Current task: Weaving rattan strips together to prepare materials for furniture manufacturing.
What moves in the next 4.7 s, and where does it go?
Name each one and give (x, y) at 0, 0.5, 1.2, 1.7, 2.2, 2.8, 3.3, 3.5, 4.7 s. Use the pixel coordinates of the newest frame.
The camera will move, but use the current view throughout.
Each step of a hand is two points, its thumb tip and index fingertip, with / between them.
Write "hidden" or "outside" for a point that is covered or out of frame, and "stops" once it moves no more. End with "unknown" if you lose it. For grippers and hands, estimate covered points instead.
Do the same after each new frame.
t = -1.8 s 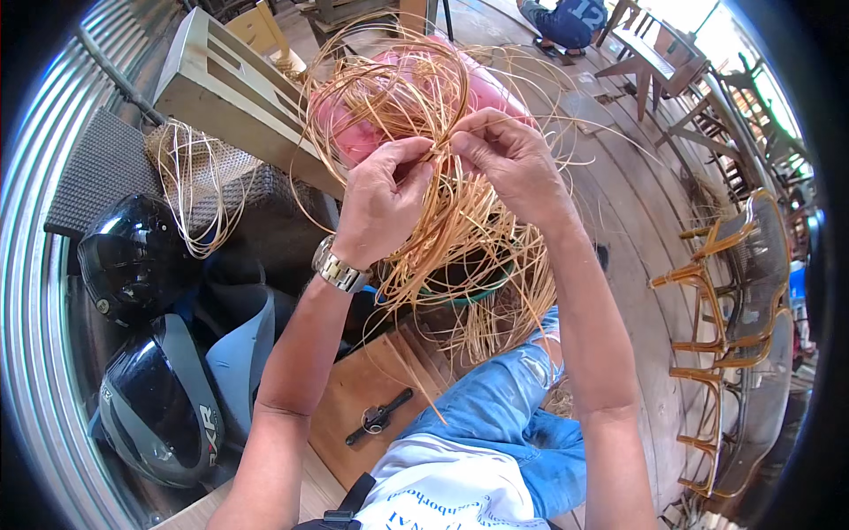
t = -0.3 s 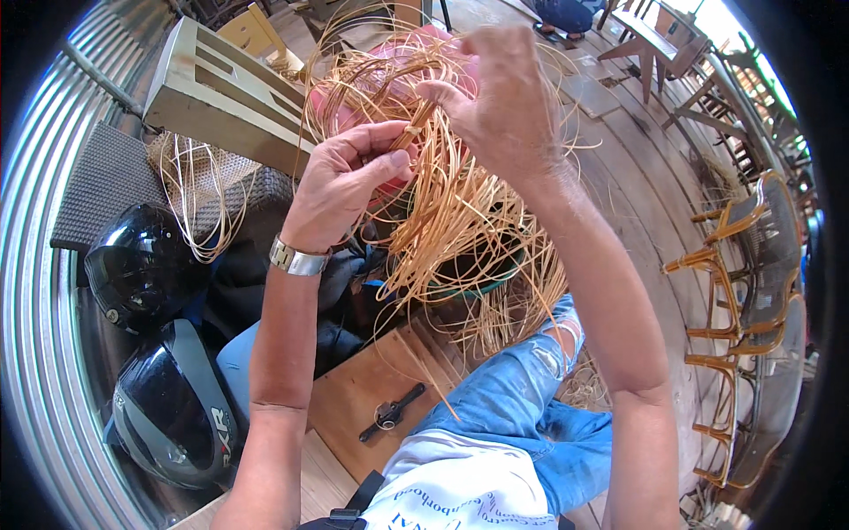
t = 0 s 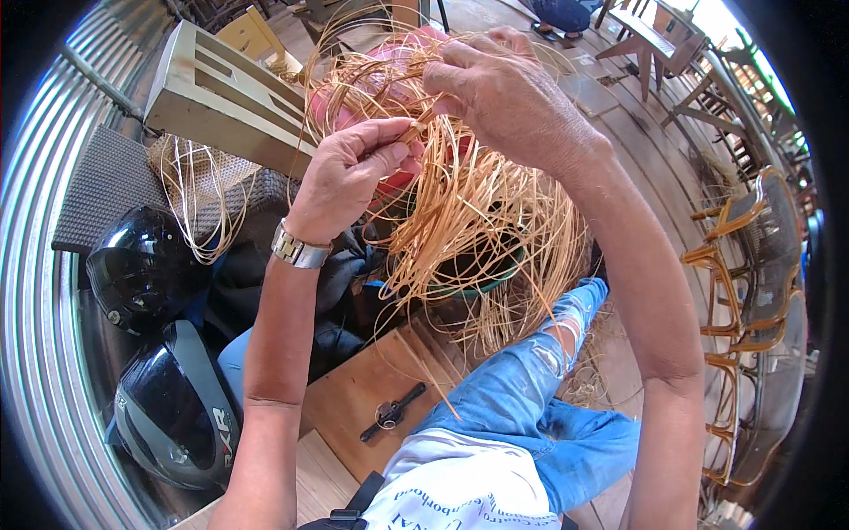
bundle of rattan strips: (411, 117) (407, 105) (390, 89) (396, 91) (402, 85) (439, 126) (456, 148) (466, 153) (470, 159)
left hand: (400, 147)/(410, 125) (393, 141)/(400, 113) (353, 70)/(348, 65) (366, 43)/(377, 43) (354, 93)/(367, 65) (484, 190)/(484, 162) (492, 190)/(488, 171) (503, 203)/(503, 197) (493, 215)/(490, 212)
right hand: (442, 96)/(439, 86) (464, 94)/(469, 78) (408, 201)/(397, 196) (440, 216)/(439, 209) (443, 256)/(432, 198) (689, 135)/(638, 103) (553, 205)/(563, 199) (548, 213)/(560, 203) (546, 201)/(543, 186)

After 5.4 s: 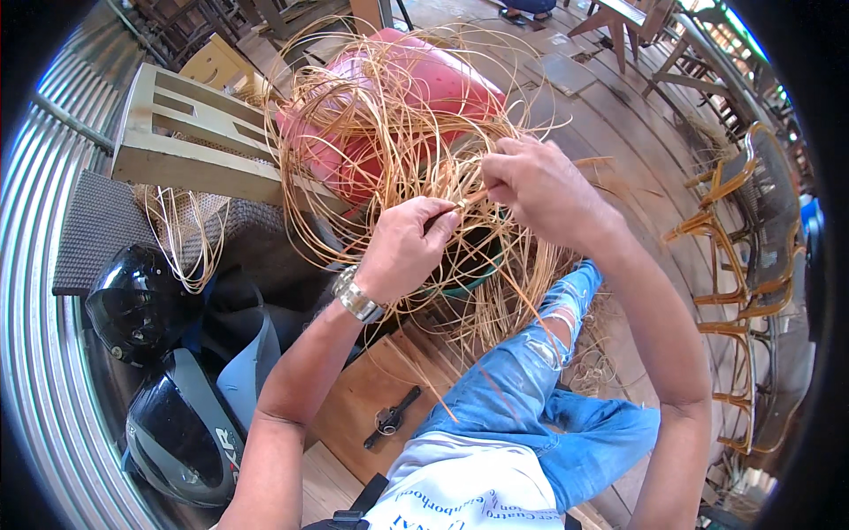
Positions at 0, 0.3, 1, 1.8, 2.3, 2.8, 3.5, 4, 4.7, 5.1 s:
bundle of rattan strips: (411, 166) (410, 169) (415, 170) stops
left hand: (453, 216)/(454, 213) (464, 226)/(458, 218) (455, 213)/(452, 207) (456, 227)/(470, 212) (454, 234)/(468, 222) (460, 243)/(480, 220) (460, 244)/(481, 220) (466, 242)/(485, 219) (462, 234)/(479, 213) (462, 234)/(480, 210)
right hand: (507, 182)/(498, 177) (512, 202)/(507, 199) (494, 202)/(502, 206) (505, 209)/(511, 202) (506, 222)/(507, 218) (502, 226)/(505, 219) (512, 220)/(515, 217) (515, 222)/(518, 220) stops

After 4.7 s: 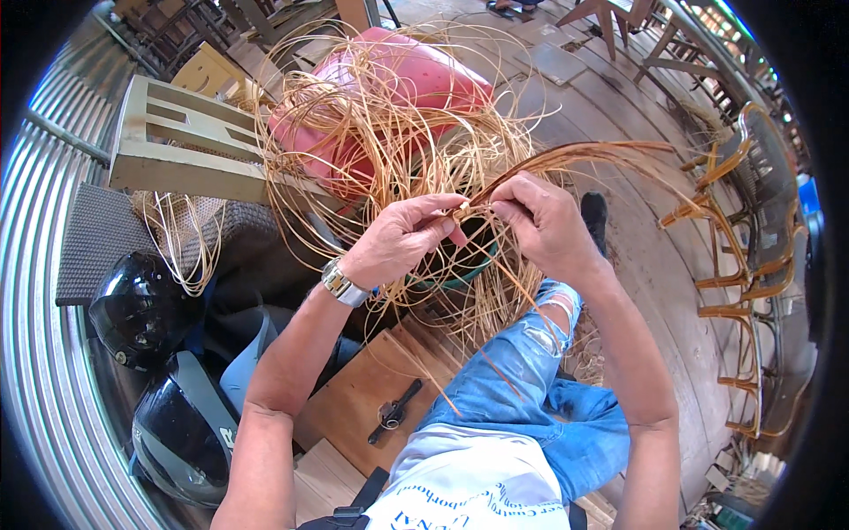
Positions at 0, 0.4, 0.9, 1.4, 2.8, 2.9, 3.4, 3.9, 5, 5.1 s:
bundle of rattan strips: (409, 167) (408, 165) (406, 160) (411, 161) (402, 174) (400, 189) (396, 161) (299, 89) (322, 118) (328, 116)
left hand: (451, 222)/(467, 201) (451, 223)/(468, 199) (454, 212)/(468, 188) (459, 207)/(456, 197) (454, 218)/(451, 232) (465, 254)/(462, 269) (454, 207)/(450, 216) outside (259, 27)/(233, 27) (264, 36)/(238, 40)
right hand: (502, 206)/(505, 203) (505, 209)/(509, 207) (485, 205)/(491, 205) (480, 210)/(482, 209) (512, 326)/(488, 322) (562, 237)/(552, 233) (577, 278)/(581, 271) (655, 256)/(643, 252) (581, 360)/(591, 338) (572, 362)/(584, 335)

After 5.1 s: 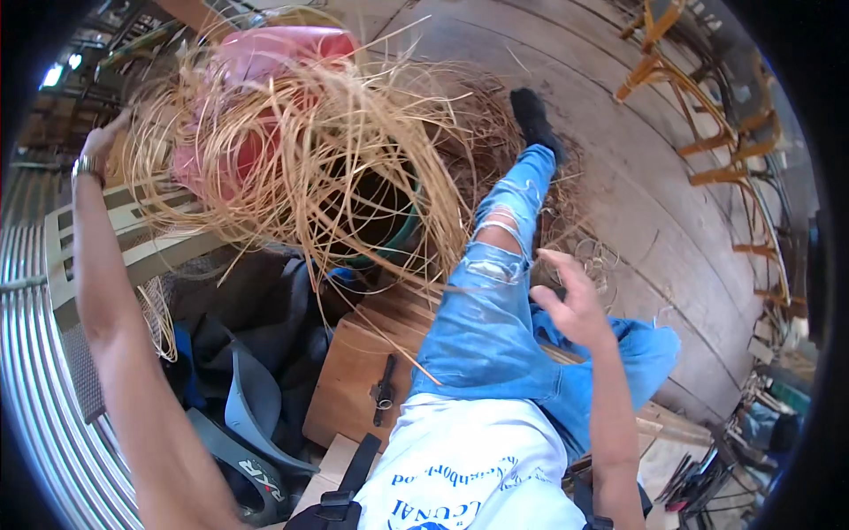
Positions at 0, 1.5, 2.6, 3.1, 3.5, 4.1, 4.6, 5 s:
bundle of rattan strips: (219, 139) (386, 155) stops
single long rattan strip: hidden (577, 323) hidden (634, 335) (618, 275) (646, 229) (686, 284) (714, 341)
left hand: (124, 113)/(109, 127) (542, 330)/(548, 314) outside (630, 326)/(626, 314) (607, 281)/(588, 270) (477, 73)/(474, 50) (636, 302)/(637, 298) (525, 190)/(511, 197)
right hand: (540, 293)/(547, 257) (610, 336)/(608, 328) (712, 360)/(713, 360) (647, 347)/(653, 327) (617, 307)/(610, 308) (706, 356)/(705, 354) (729, 287)/(726, 282) (773, 426)/(775, 427)

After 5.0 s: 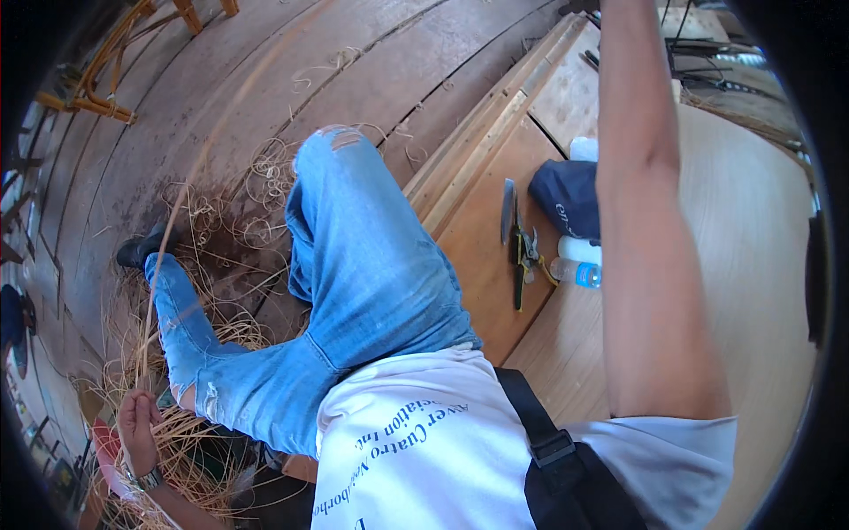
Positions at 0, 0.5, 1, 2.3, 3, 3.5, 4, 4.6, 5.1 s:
single long rattan strip: (188, 179) (171, 237) (198, 196) (293, 379) (273, 440) (196, 357) (145, 301) (194, 277) (207, 259)
black two-handled spokeshave: hidden hidden hidden (349, 444) (299, 485) (215, 367) (263, 307) (222, 279) (248, 200)
left hand: (140, 396)/(150, 397) (120, 270)/(125, 258) (134, 297)/(145, 283) (354, 442)/(351, 446) (297, 485)/(302, 484) (218, 382)/(226, 374) (145, 352)/(146, 354) (207, 310)/(216, 312) (221, 297)/(226, 294)

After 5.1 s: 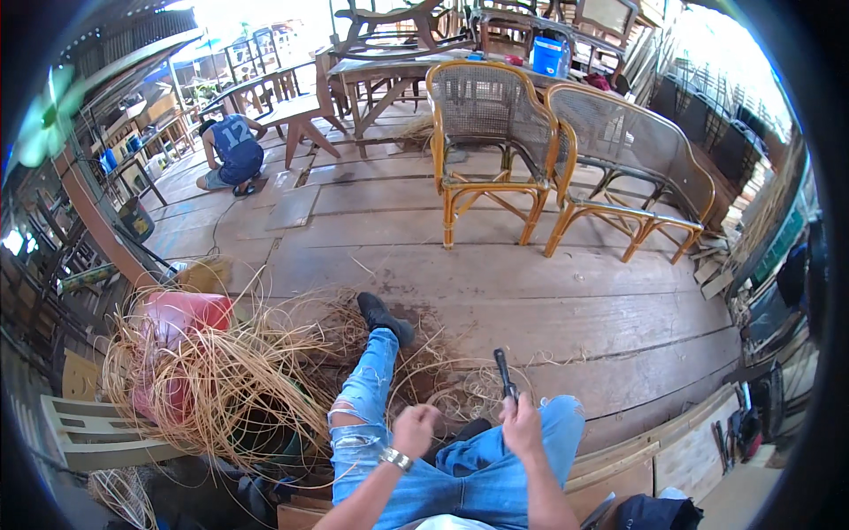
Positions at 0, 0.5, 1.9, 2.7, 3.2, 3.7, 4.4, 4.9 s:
single long rattan strip: (451, 388) (434, 365) (474, 401) (470, 394) (499, 358) (454, 293) (471, 279) (513, 383)
black two-handled spokeshave: (511, 392) (498, 392) (476, 400) (502, 384) (614, 340) (728, 233) (506, 360) (529, 348)
left hand: (434, 411)/(433, 413) (422, 381)/(425, 385) (476, 410)/(476, 395) (459, 404)/(460, 404) (369, 346)/(369, 351) (373, 316)/(365, 321) (455, 366)/(449, 358) (479, 422)/(480, 431)
right hand: (509, 396)/(508, 407) (499, 400)/(510, 399) (485, 413)/(490, 411) (511, 380)/(511, 388) (616, 340)/(618, 345) (721, 227)/(726, 225) (512, 352)/(505, 368) (539, 343)/(529, 355)

